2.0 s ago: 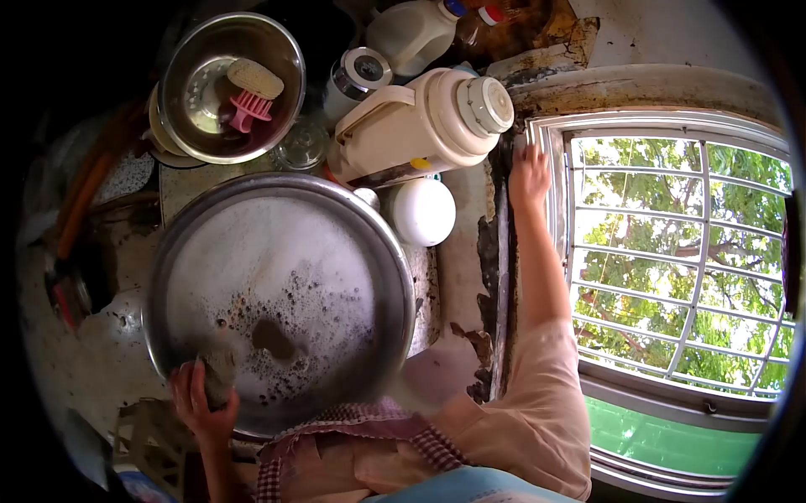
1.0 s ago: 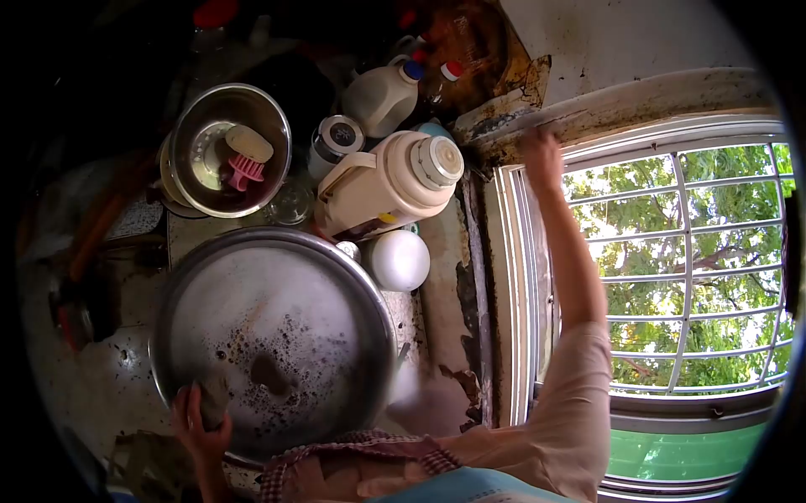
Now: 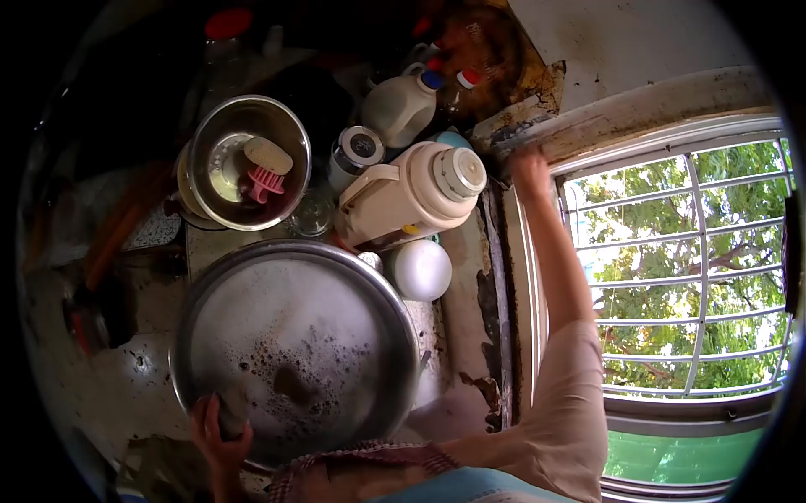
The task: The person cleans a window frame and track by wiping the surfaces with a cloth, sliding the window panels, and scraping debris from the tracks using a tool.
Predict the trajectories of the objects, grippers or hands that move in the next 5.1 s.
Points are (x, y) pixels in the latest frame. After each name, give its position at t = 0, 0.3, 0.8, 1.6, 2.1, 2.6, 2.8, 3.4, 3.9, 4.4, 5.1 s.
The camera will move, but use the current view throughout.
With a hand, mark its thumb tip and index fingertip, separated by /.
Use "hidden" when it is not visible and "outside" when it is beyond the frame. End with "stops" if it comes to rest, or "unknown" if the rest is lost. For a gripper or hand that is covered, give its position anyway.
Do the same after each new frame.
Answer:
gray-brown cleaning cloth: (232, 411) (232, 410) (229, 413) (225, 408) (226, 401) (226, 398) (227, 393) (226, 394) (227, 389) (226, 392) (224, 405)
dark steel wool scrubber: (519, 153) (583, 130) (565, 135) (611, 124) (687, 97) (644, 100) (727, 90) (667, 109) (745, 92) (695, 88) (404, 316)
left hand: (237, 424)/(212, 399) (237, 422)/(213, 397) (235, 424)/(207, 400) (232, 418)/(205, 393) (232, 413)/(205, 387) (233, 414)/(203, 387) (235, 413)/(205, 386) (229, 407)/(204, 383) (231, 407)/(201, 379) (233, 412)/(203, 382) (233, 415)/(202, 389)
right hand: (519, 161)/(518, 159) (587, 134)/(584, 128) (561, 146)/(553, 143) (613, 124)/(606, 122) (694, 105)/(689, 99) (652, 109)/(646, 102) (736, 96)/(730, 92) (677, 105)/(671, 99) unknown

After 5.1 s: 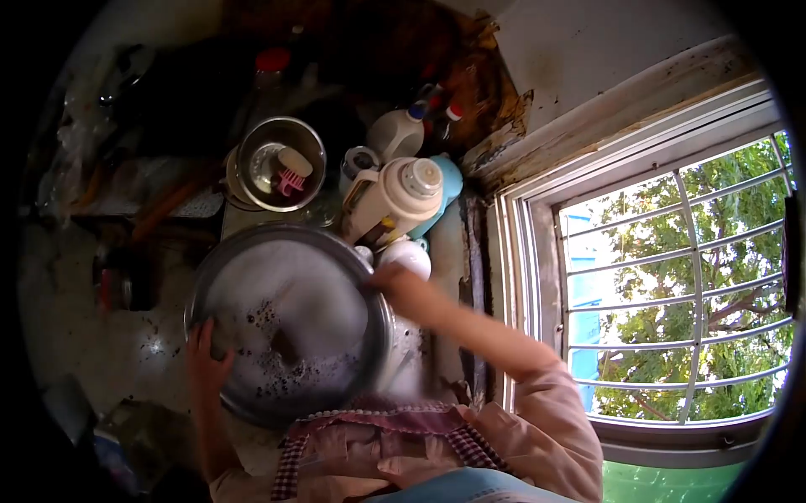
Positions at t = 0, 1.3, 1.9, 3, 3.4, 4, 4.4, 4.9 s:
gray-brown cleaning cloth: (220, 340) (224, 334) hidden (221, 339) (222, 340) (225, 342) (451, 268) (507, 179)
dark steel wool scrubber: (371, 284) (558, 211) (715, 59) (600, 118) (545, 149) (496, 177) (541, 251) (536, 283)
left hand: (226, 352)/(208, 320) (227, 349)/(209, 321) (223, 354)/(206, 322) (226, 353)/(207, 320) (225, 352)/(210, 321) (229, 353)/(216, 323) (456, 275)/(442, 244) (512, 176)/(507, 154)
right hand: (382, 291)/(368, 289) (565, 216)/(548, 212) (714, 66)/(710, 60) (593, 134)/(592, 130) (534, 167)/(534, 164) (493, 190)/(494, 190) (548, 255)/(547, 242) (535, 290)/(542, 280)

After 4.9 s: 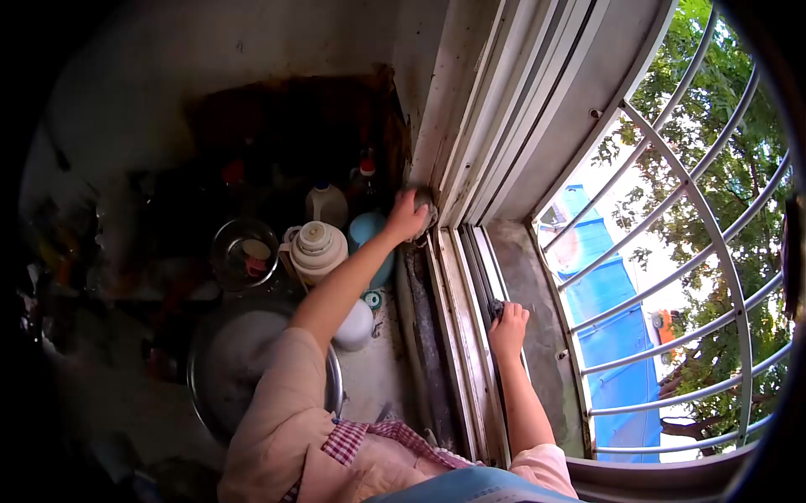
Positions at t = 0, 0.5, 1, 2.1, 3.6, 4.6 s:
gray-brown cleaning cloth: (423, 211) (423, 205) (422, 199) hidden (310, 378) (310, 388)
dark steel wool scrubber: (497, 309) (492, 302) (495, 302) (492, 302) (454, 198) (430, 235)
left hand: (425, 206)/(416, 187) outside (427, 215)/(413, 191) outside (310, 387)/(300, 366) (307, 397)/(298, 377)
right hand: (499, 318)/(504, 305) (497, 311)/(501, 298) (497, 310)/(500, 296) (497, 311)/(503, 299) (461, 200)/(466, 196) (439, 239)/(440, 236)

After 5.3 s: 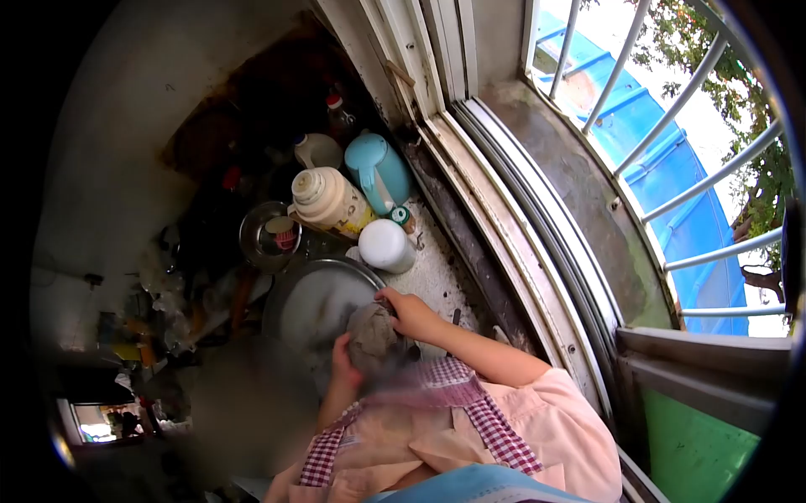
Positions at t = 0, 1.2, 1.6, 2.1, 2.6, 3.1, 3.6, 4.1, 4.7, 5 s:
gray-brown cleaning cloth: (374, 337) (483, 325) (459, 330) (468, 324) (484, 257) (467, 188) (432, 129) (439, 140) (443, 137) (450, 138)
dark steel wool scrubber: (388, 307) (432, 301) (435, 294) (440, 285) (444, 276) stops
left hand: (345, 332)/(365, 323) (421, 317)/(416, 298) (427, 317)/(433, 304) (413, 279)/(426, 281) (418, 257)/(416, 225) (430, 186)/(423, 170) (419, 226)/(418, 213) (429, 251)/(431, 241) (424, 279)/(426, 270) (418, 288)/(421, 280)
right hand: (388, 314)/(378, 297) (513, 302)/(510, 295) (481, 339)/(489, 323) (514, 329)/(512, 328) (548, 230)/(555, 234) (462, 163)/(468, 148) (426, 119)/(436, 104) (426, 148)/(445, 136) (426, 138)/(436, 126) (439, 141)/(440, 132)

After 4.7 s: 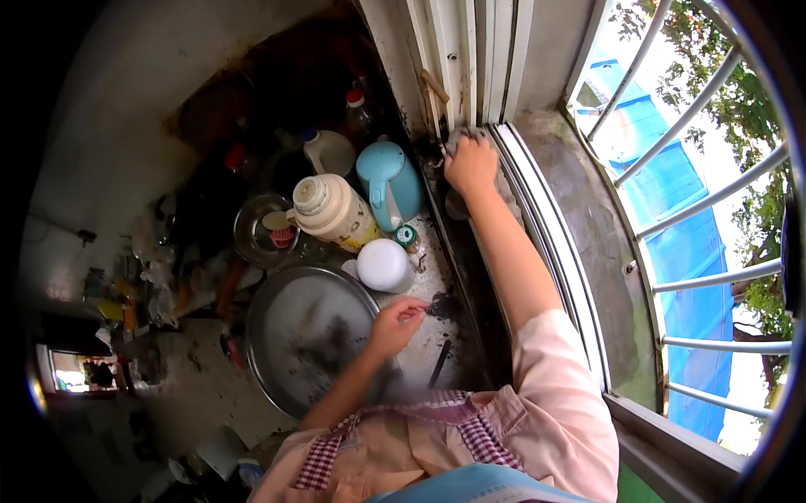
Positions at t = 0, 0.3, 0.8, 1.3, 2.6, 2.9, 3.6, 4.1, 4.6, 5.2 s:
gray-brown cleaning cloth: (469, 163) (476, 166) (512, 267) (477, 189) (488, 265) (559, 270) (464, 174) (495, 243) (500, 253) (508, 274)
left hand: (421, 316)/(425, 307) (414, 325)/(418, 316) (413, 328)/(418, 319) (416, 291)/(421, 281) (452, 261)/(449, 236) (515, 309)/(522, 290) (477, 244)/(466, 212) (483, 329)/(490, 304) (499, 218)/(484, 205) (486, 212)/(472, 185)
right hand: (450, 160)/(463, 150) (463, 167)/(466, 157) (505, 252)/(506, 245) (433, 159)/(439, 144) (488, 225)/(489, 223) (591, 220)/(582, 223) (451, 161)/(445, 147) (475, 240)/(477, 229) (517, 288)/(520, 269) (438, 368)/(443, 365)

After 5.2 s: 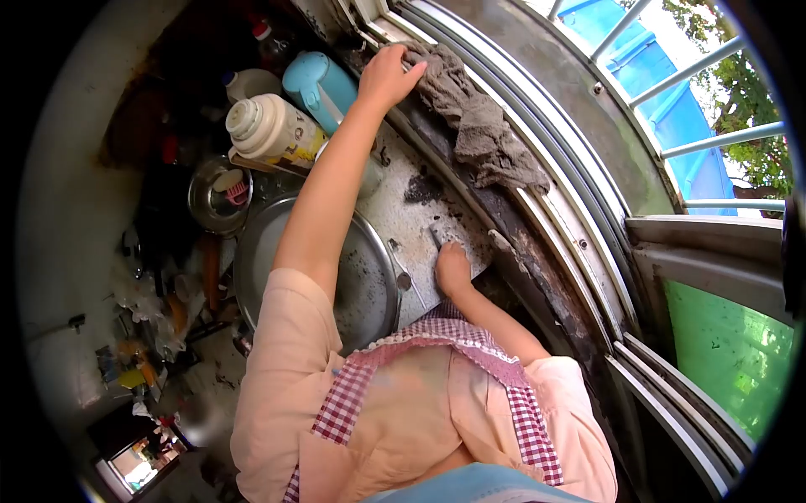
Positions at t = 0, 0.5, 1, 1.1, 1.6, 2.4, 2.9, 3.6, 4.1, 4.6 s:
gray-brown cleaning cloth: (472, 119) (462, 107) (406, 65) (415, 87) (365, 48) (362, 41) (388, 40) (367, 43) (367, 45) (493, 173)
thin dark metal scraper: (437, 239) (428, 257) (416, 49) hidden hidden hidden hidden hidden hidden (501, 142)
left hand: (424, 64)/(401, 49) (386, 31)/(374, 33) (402, 24)/(397, 13) (406, 41)/(404, 26) (377, 162)/(373, 143) (372, 183)/(372, 171) (372, 186)/(373, 174) (400, 127)/(375, 102) (394, 139)/(385, 118) (481, 126)/(470, 114)
right hand: (442, 257)/(446, 253) (441, 258)/(441, 256) (429, 65)/(430, 62) (412, 65)/(419, 67) (371, 32)/(373, 34) (370, 28)/(374, 32) (401, 14)/(404, 11) (368, 36)/(370, 39) (372, 34)/(375, 38) (514, 151)/(515, 153)

